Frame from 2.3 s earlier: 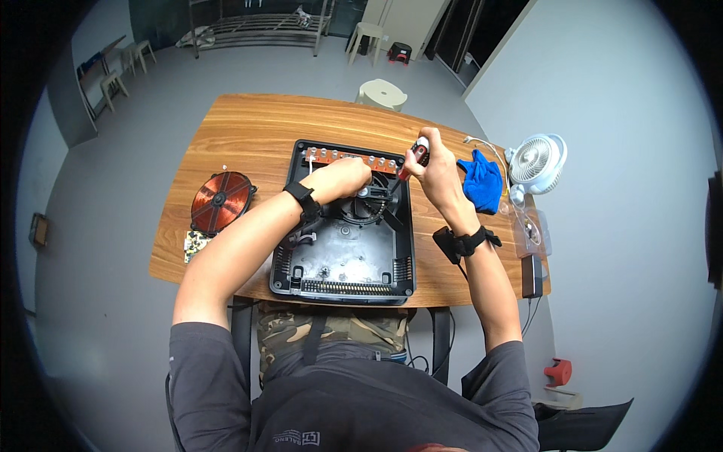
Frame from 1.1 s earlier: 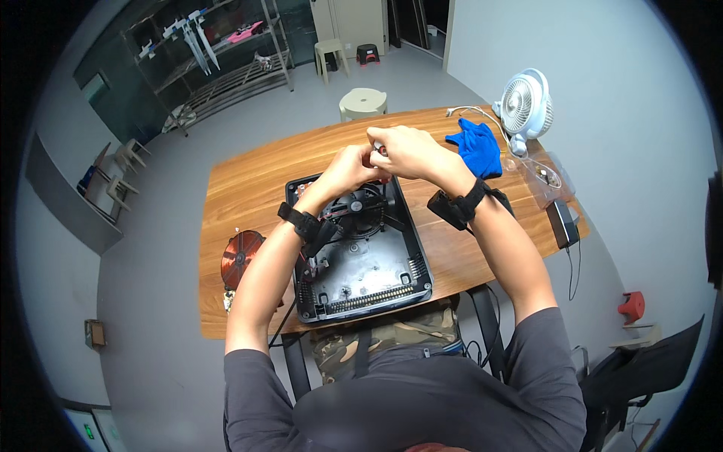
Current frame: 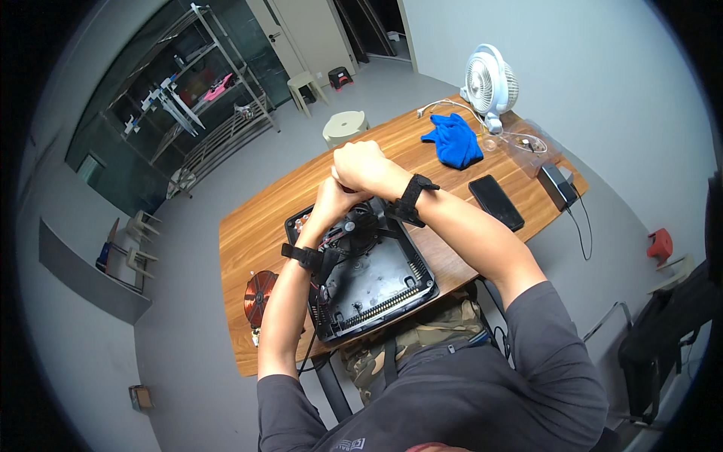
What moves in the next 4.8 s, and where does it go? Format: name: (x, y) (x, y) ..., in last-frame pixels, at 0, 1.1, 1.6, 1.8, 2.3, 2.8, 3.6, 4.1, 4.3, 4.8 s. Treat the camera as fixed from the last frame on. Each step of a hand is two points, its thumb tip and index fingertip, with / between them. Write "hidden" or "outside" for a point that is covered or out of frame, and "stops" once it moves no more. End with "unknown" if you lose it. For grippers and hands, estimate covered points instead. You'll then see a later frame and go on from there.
right hand: (342, 172)/(348, 170) (331, 179)/(342, 164) (341, 181)/(347, 162) (340, 184)/(344, 164) (339, 178)/(342, 158) (340, 181)/(348, 156) stops

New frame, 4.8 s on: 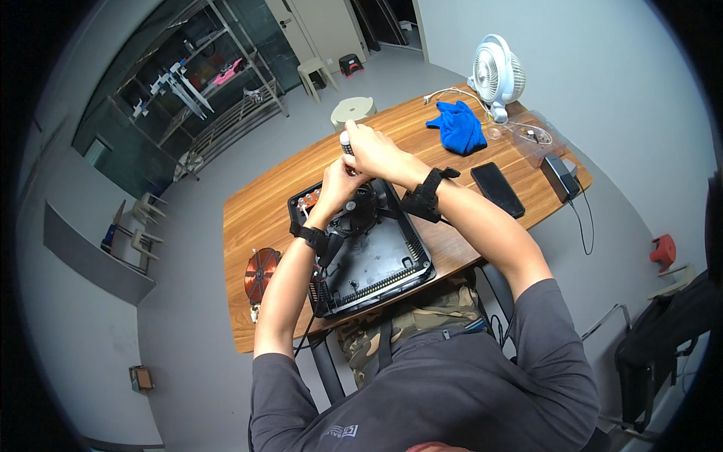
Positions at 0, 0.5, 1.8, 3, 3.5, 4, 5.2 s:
red and black screwdriver with white cap: (350, 157) (362, 158) (350, 163) (322, 181) (299, 189) (305, 185) (305, 191)
left hand: (370, 175)/(359, 168) (370, 196)/(369, 190) (339, 189)/(337, 198) (287, 230)/(282, 231) (299, 202)/(300, 193) (312, 194)/(313, 191) (316, 201)/(312, 199)
right hand: (347, 157)/(353, 134) (353, 145)/(360, 124) (341, 151)/(349, 133) (312, 174)/(320, 155) (288, 182)/(292, 163) (295, 184)/(296, 164) (297, 195)/(299, 175)

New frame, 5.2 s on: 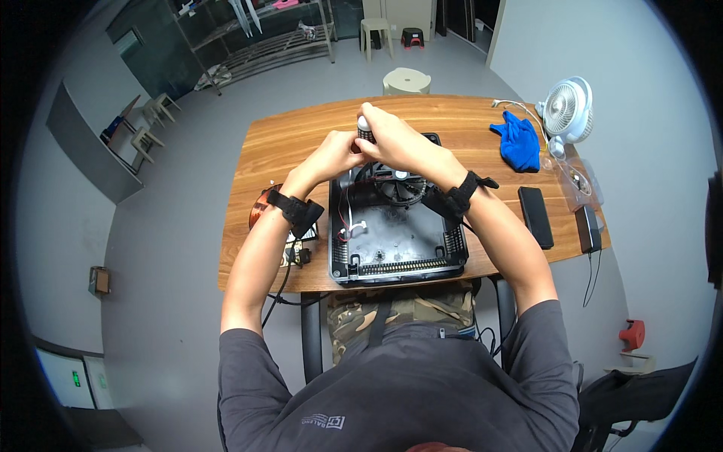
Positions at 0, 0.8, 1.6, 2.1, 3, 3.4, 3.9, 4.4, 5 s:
right hand: (357, 141)/(366, 121) (350, 137)/(362, 129) (365, 136)/(363, 125) (356, 125)/(363, 122) (360, 140)/(358, 128) (358, 139)/(353, 126) (365, 138)/(365, 134) (348, 135)/(356, 115) (359, 138)/(368, 114)

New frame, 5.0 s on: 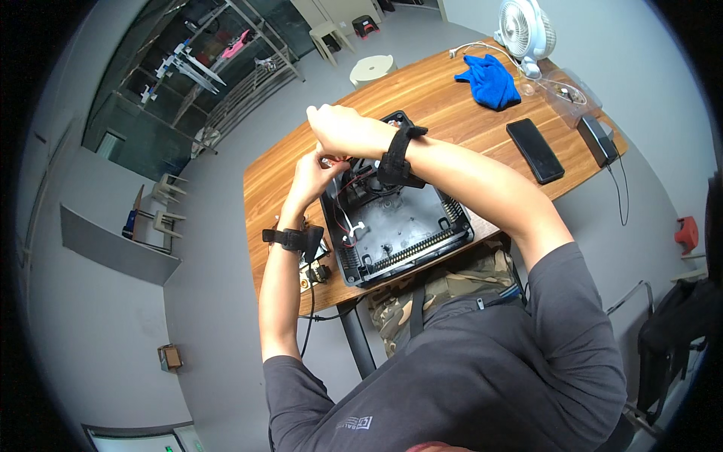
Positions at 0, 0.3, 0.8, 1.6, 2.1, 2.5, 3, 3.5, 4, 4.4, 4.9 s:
red and black screwdriver with white cap: (328, 159) (321, 153) (328, 152) (318, 145) (307, 149) (299, 156) (300, 167) (337, 146) (438, 149) (433, 156) (431, 151)
left hand: (344, 166)/(338, 159) (344, 170)/(341, 164) (346, 178)/(346, 171) (342, 170)/(337, 169) (309, 202)/(304, 200) (300, 184)/(293, 184) (341, 151)/(344, 146) (397, 131)/(403, 134) (318, 187)/(316, 185) (300, 209)/(298, 207) (294, 219)/(292, 218)
right hand: (322, 150)/(320, 126) (315, 147)/(316, 128) (310, 136)/(314, 120) (330, 124)/(337, 108) (326, 128)/(341, 107) (323, 133)/(338, 112) (323, 127)/(342, 115) (375, 124)/(388, 115) (444, 135)/(457, 136) (440, 151)/(453, 143) (435, 150)/(449, 137)

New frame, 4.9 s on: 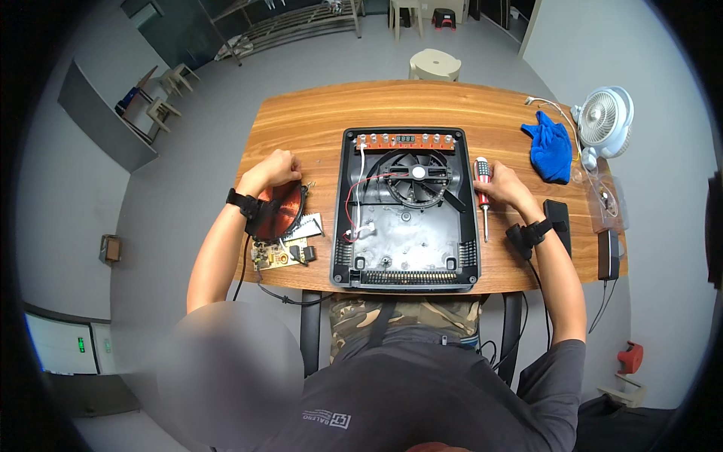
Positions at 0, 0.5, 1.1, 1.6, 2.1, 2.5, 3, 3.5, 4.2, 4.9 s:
red and black screwdriver with white cap: (482, 194) (485, 217) (485, 217) (485, 217) (485, 217) (485, 217) (485, 217) (485, 217) (485, 217) (488, 198)
black cooling fan with bracket: (419, 173) (419, 173) (419, 173) (419, 173) (419, 173) (418, 172) (419, 170) (335, 146) (306, 154) (306, 154)
left hand: (298, 176)/(297, 173) (305, 179)/(304, 175) (308, 170)/(309, 168) (312, 172)/(309, 164) (324, 163)/(321, 156) (388, 175)/(392, 161) (399, 177)/(396, 163) (318, 155)/(318, 141) (290, 163)/(292, 152) (354, 147)/(361, 124)
right hand: (472, 182)/(488, 176) (486, 160)/(501, 156) (476, 165)/(488, 160) (474, 165)/(485, 161) (451, 180)/(454, 166) (456, 179)/(445, 164) (454, 176)/(448, 159) (420, 166)/(415, 142) (472, 174)/(477, 165) (471, 175)/(487, 167)

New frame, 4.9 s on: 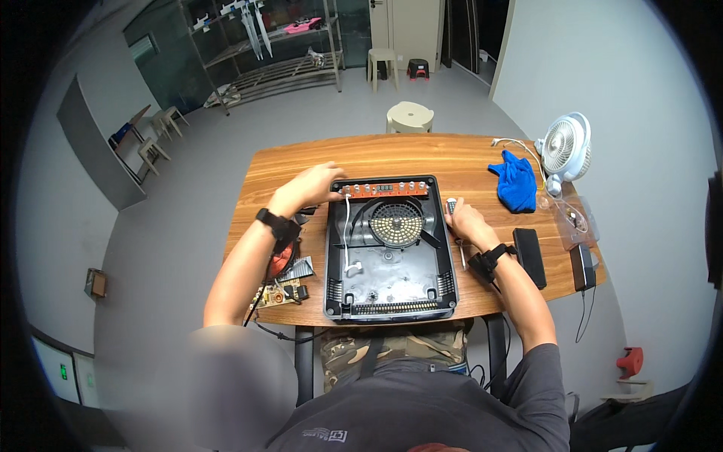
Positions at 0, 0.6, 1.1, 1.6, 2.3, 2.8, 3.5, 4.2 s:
red and black screwdriver with white cap: (458, 232) (457, 227) (446, 142) (420, 140) (424, 139) (423, 138) (440, 145) (439, 149)
left hand: (338, 197)/(344, 176) (387, 200)/(388, 188) stops
right hand: (444, 216)/(458, 207) (442, 222)/(458, 212) (450, 157)/(461, 140) (423, 155)/(432, 134) (425, 154)/(434, 134) (425, 153)/(435, 133) (429, 151)/(433, 147) (430, 148)/(433, 147)

